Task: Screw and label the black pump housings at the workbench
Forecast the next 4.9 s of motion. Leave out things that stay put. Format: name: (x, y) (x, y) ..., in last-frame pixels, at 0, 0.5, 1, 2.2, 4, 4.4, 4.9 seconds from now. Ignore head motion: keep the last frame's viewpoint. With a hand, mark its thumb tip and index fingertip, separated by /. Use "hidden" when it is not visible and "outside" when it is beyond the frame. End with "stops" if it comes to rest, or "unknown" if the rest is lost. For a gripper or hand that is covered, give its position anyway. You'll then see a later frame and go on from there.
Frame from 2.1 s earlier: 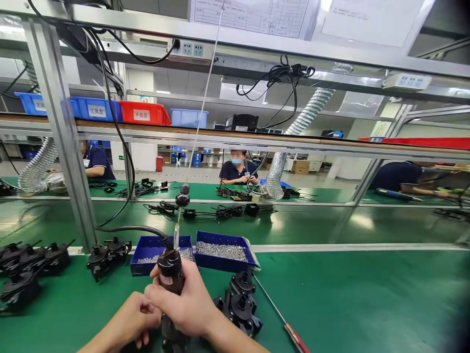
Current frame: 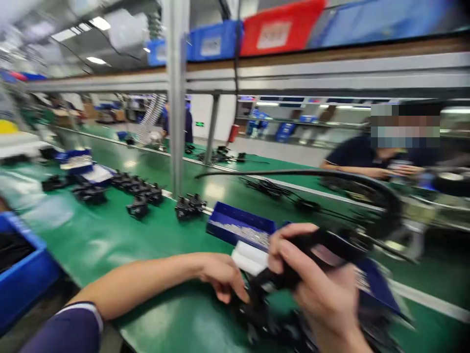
black electric screwdriver: (312, 260) (303, 252) (289, 249) (303, 259) (331, 277) (336, 265) (321, 262)
black pump housing: (253, 316) (259, 312) (257, 308) (258, 310) (251, 295) stops
left hand: (255, 308)/(250, 304) (254, 303)/(245, 296) (251, 298)/(245, 292) (268, 330)/(270, 295) (259, 341)/(265, 273) (257, 314)/(259, 264) (261, 316)/(268, 270)
right hand: (279, 239)/(284, 238) (275, 238)/(280, 235) (257, 240)/(264, 236) (266, 245)/(274, 240) (268, 251)/(277, 251) (292, 247)/(302, 245) (282, 265)/(289, 259)

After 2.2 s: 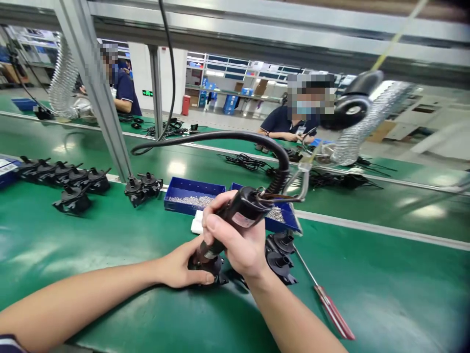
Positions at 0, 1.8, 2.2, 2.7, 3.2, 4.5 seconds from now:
black electric screwdriver: (234, 221) (254, 228) (257, 217) (248, 216) (248, 217) (235, 232)
black pump housing: (209, 269) (204, 257) (203, 255) (205, 256) (204, 254) (207, 258)
left hand: (217, 282)/(218, 252) (211, 293)/(214, 235) (208, 273)/(209, 229) (211, 273)/(215, 232) (210, 274)/(213, 230) (212, 274)/(216, 238)
right hand: (203, 218)/(211, 210) (207, 221)/(216, 218) (226, 211)/(234, 207) (221, 229)/(226, 221) (223, 223)/(229, 221) (209, 250)/(213, 240)

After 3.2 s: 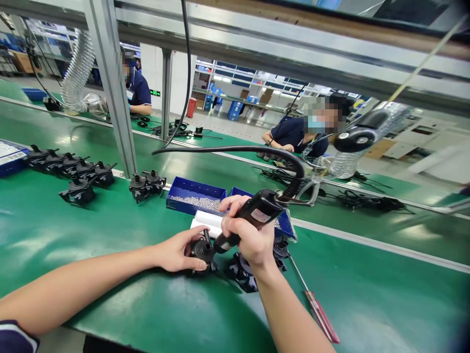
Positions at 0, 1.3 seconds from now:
black electric screwdriver: (250, 218) (238, 229)
right hand: (226, 222)/(231, 220) (213, 244)/(217, 235)

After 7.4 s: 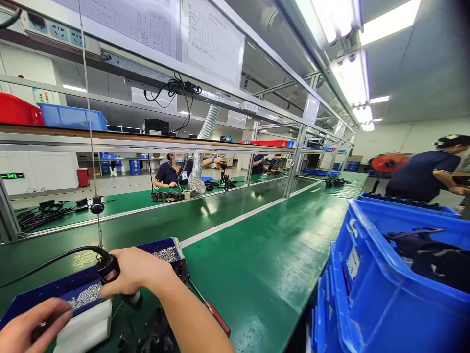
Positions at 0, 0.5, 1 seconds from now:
black electric screwdriver: (117, 277) (106, 286) (87, 302)
right hand: (101, 302)/(113, 276) (87, 317)/(97, 287) (62, 320)/(79, 310)

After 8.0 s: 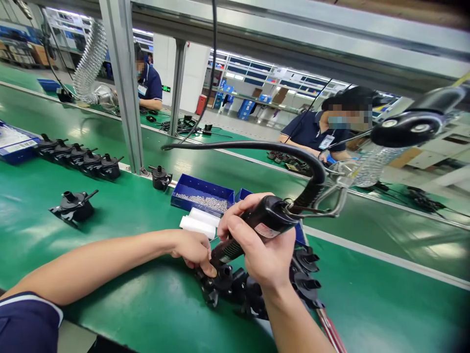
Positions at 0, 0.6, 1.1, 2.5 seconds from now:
black electric screwdriver: (253, 227) (244, 228) (313, 236) hidden
black pump housing: (217, 282) (209, 293) (209, 293) hidden
left hand: (213, 282)/(207, 271) (200, 203)/(203, 205) (212, 206)/(208, 200) unknown
right hand: (227, 216)/(240, 210) (215, 210)/(231, 202) (266, 206)/(295, 201) unknown

